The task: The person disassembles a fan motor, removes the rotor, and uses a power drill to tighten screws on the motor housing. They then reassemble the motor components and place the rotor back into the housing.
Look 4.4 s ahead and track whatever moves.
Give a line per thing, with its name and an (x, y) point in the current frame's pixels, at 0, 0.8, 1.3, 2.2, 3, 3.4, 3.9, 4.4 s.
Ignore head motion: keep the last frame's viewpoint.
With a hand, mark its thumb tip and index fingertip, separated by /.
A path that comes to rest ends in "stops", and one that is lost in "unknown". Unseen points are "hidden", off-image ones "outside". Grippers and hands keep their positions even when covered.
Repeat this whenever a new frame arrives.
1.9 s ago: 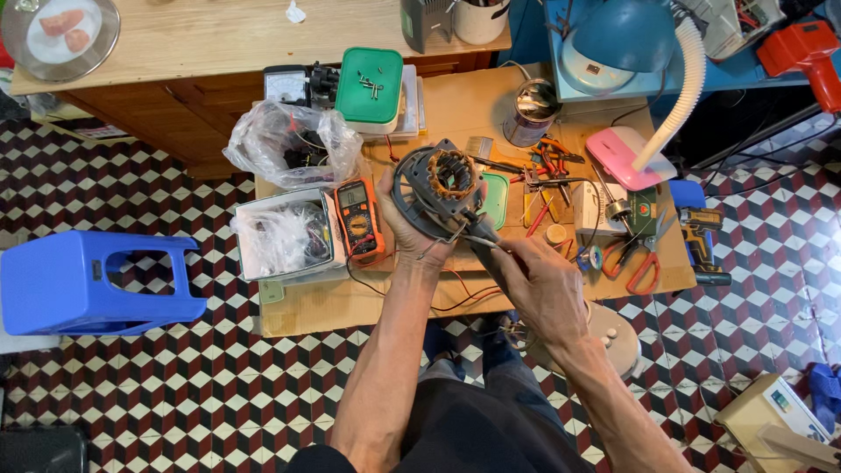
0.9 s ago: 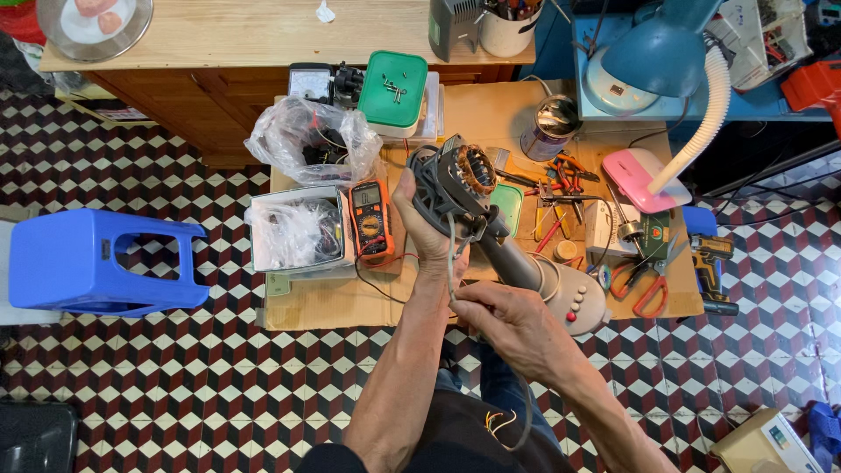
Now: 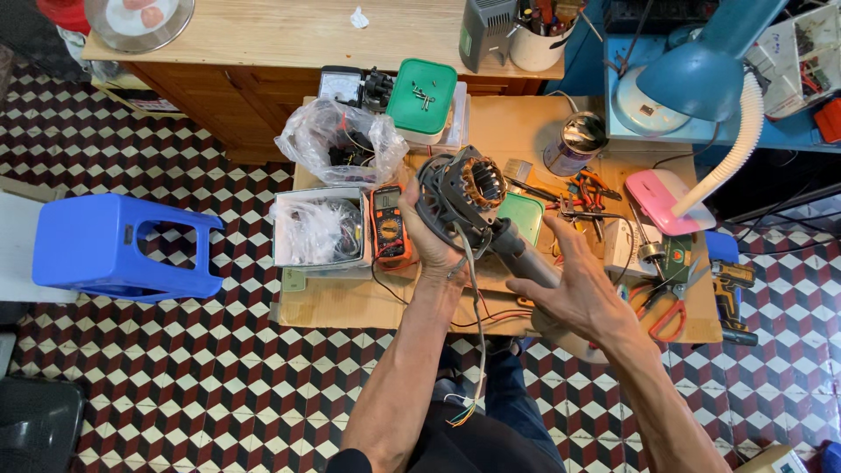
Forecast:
grey fan stand with motor: (505, 239) (542, 275) (555, 289) (546, 296) (495, 330) (473, 266) (479, 248) (491, 217)
left hand: (408, 186)/(449, 168) (536, 205)/(557, 184) (569, 215)/(591, 199) (543, 237)/(573, 215) (482, 279)/(511, 254) (460, 211)/(482, 182) (475, 195)/(494, 182) (483, 141)/(497, 137)
right hand: (511, 281)/(547, 211) (576, 277)/(598, 209) (592, 308)/(626, 229) (568, 325)/(602, 251) (520, 372)/(547, 289) (501, 303)/(517, 213) (501, 281)/(519, 206) (515, 232)/(530, 161)

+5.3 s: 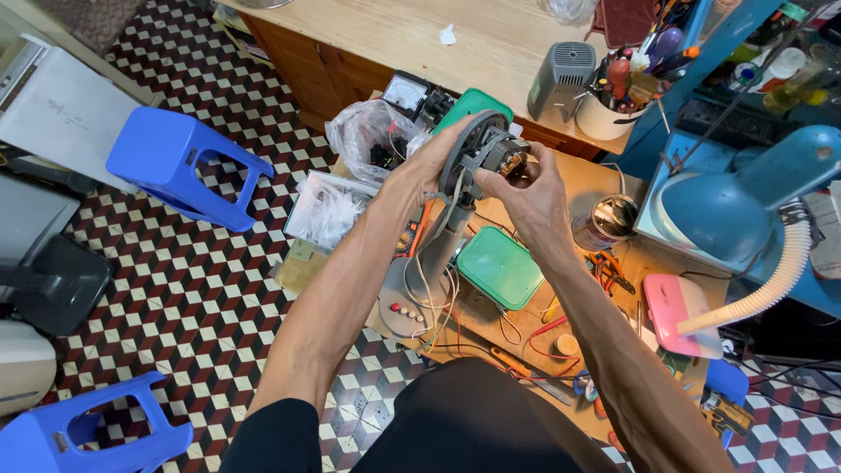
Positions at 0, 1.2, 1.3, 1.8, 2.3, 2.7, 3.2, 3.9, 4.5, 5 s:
grey fan stand with motor: (456, 210) (458, 207) (457, 209) (449, 215) (441, 202) (429, 193) (434, 205) (458, 219) (465, 223) (478, 225)
left hand: (478, 111)/(501, 133) (441, 145)/(462, 142) (423, 150)/(444, 140) (460, 240)/(435, 218) (455, 227)/(426, 202) (450, 208)/(405, 190) (448, 230)/(420, 195) (483, 236)/(461, 217) (505, 236)/(447, 195) (457, 234)/(454, 207)
right hand: (481, 175)/(524, 143) (477, 173)/(516, 145) (479, 173)/(514, 146) (478, 165)/(523, 142) (476, 111)/(517, 95) (446, 119)/(514, 89) (460, 127)/(515, 83) (475, 137)/(539, 87) (461, 152)/(533, 98) (474, 156)/(541, 107)

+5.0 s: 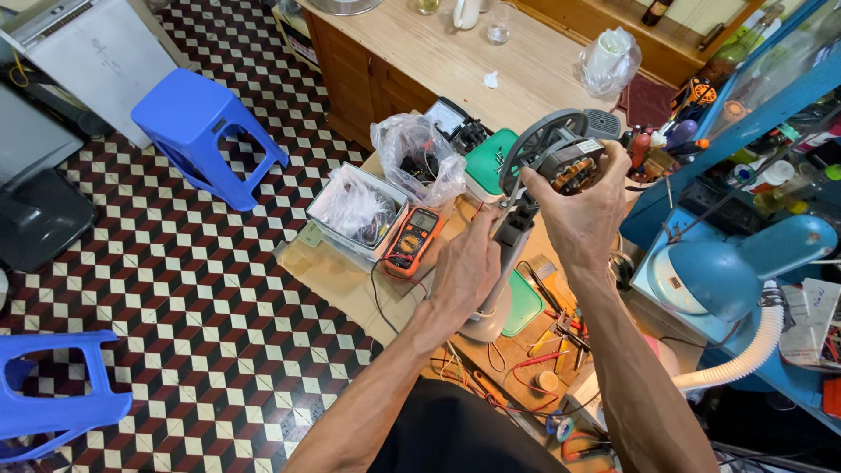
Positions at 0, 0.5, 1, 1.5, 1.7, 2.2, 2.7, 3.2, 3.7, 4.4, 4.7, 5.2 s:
grey fan stand with motor: (513, 234) (505, 242) (513, 248) (525, 255) (491, 242) (446, 239) (459, 252) (460, 251) (441, 247) (490, 281) (489, 296) (467, 299)
left hand: (489, 238)/(492, 214) (488, 243)/(509, 237) (501, 278)/(508, 240) (505, 283)/(514, 253) (470, 264)/(490, 235) (423, 255)/(446, 236) (466, 273)/(483, 235) (489, 278)/(502, 252) (400, 263)/(431, 225) (448, 313)/(461, 279) (447, 342)/(457, 294) (437, 344)/(438, 321)
right hand: (526, 171)/(595, 143) (525, 180)/(592, 149) (534, 204)/(601, 157) (617, 219)/(643, 218) (579, 246)/(594, 251) (518, 272)/(516, 278) (515, 293)/(506, 294) (517, 289)/(507, 291) (521, 293)/(514, 296) (577, 291)/(573, 293) (573, 296)/(574, 294) (522, 265)/(562, 307)

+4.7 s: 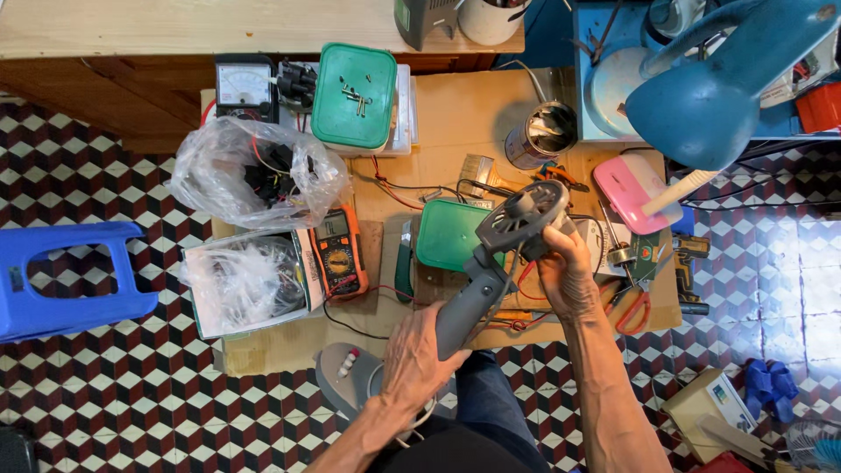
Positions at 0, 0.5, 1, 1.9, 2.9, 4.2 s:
grey fan stand with motor: (476, 296) (454, 290) (451, 279) (438, 273) stops
clear plastic bag of parts: (259, 173) (259, 173) (259, 173) (259, 173) (264, 171) (231, 264)
left hand: (466, 356)/(440, 303) (456, 353)/(435, 311) (444, 320)/(432, 296) (449, 299)/(416, 260) (232, 174)/(226, 154) (235, 305)/(206, 253)
right hand: (552, 230)/(545, 212) (475, 215)/(535, 220) (472, 204)/(530, 211) (536, 206)/(536, 204) (290, 217)/(300, 130) (267, 274)/(255, 254)

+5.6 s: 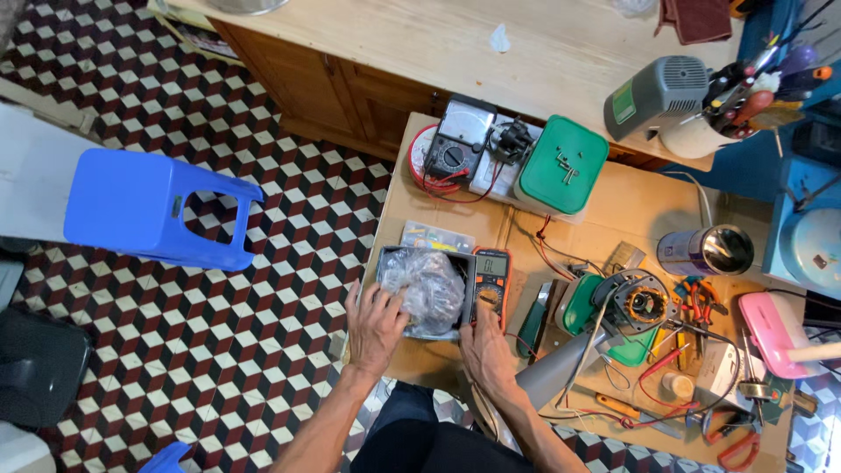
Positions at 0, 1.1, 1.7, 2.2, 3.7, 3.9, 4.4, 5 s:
clear plastic bag of parts: (420, 286) (513, 82) (579, 45) (579, 53) (579, 53) hidden hidden hidden
open white and green cardboard box: (423, 293) (518, 88) (577, 52) (575, 96) stops
metal rotor with shaft: (754, 389) (754, 389) (754, 389) (754, 389) (746, 385) (735, 380) (735, 388) (722, 404)
left hand: (404, 315)/(402, 291) (452, 99)/(457, 105) (523, 56)/(522, 42) (604, 153)/(600, 131) (606, 346)/(587, 328) (585, 342)/(567, 326) (627, 330)/(589, 298) (651, 332)/(603, 286)
right hand: (468, 328)/(478, 303) (576, 144)/(562, 139) (622, 98)/(629, 79) (676, 276)/(673, 257) (764, 407)/(796, 408) (741, 392)/(773, 394) (740, 392)/(758, 398) (753, 427)/(762, 415)

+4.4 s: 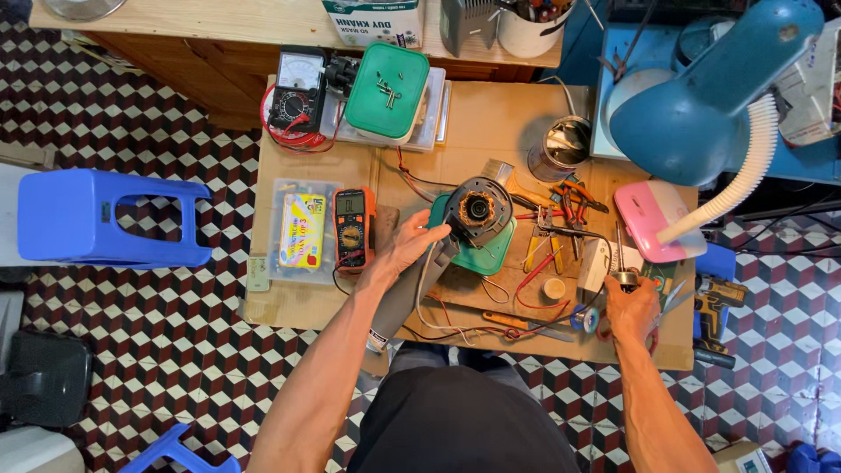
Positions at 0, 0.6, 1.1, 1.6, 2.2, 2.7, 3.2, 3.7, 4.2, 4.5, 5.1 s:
grey fan stand with motor: (427, 263) (437, 257) (436, 258) (442, 262) (437, 266) (437, 265) (436, 265) (437, 265) (440, 265) (442, 266) (461, 267)
metal rotor with shaft: (624, 277) (541, 280) (536, 266) (527, 256) (514, 242) (512, 240) (512, 240) (512, 239) (496, 232) (501, 234) (505, 213)
left hand: (446, 229)/(430, 211) (465, 225)/(446, 197) (471, 227)/(446, 201) (477, 232)/(450, 200) (474, 228)/(451, 199) (474, 229)/(451, 199) (475, 230)/(451, 199) (476, 231)/(451, 200) (478, 227)/(452, 198) (481, 225)/(453, 195) (481, 215)/(436, 193)
right hand: (607, 276)/(632, 279) (523, 285)/(547, 275) (515, 268)/(541, 258) (507, 255)/(535, 243) (497, 244)/(525, 231) (494, 241)/(520, 230) (493, 241)/(521, 233) (494, 241)/(520, 231) (485, 240)/(503, 222) (481, 239)/(512, 230) (494, 222)/(517, 199)

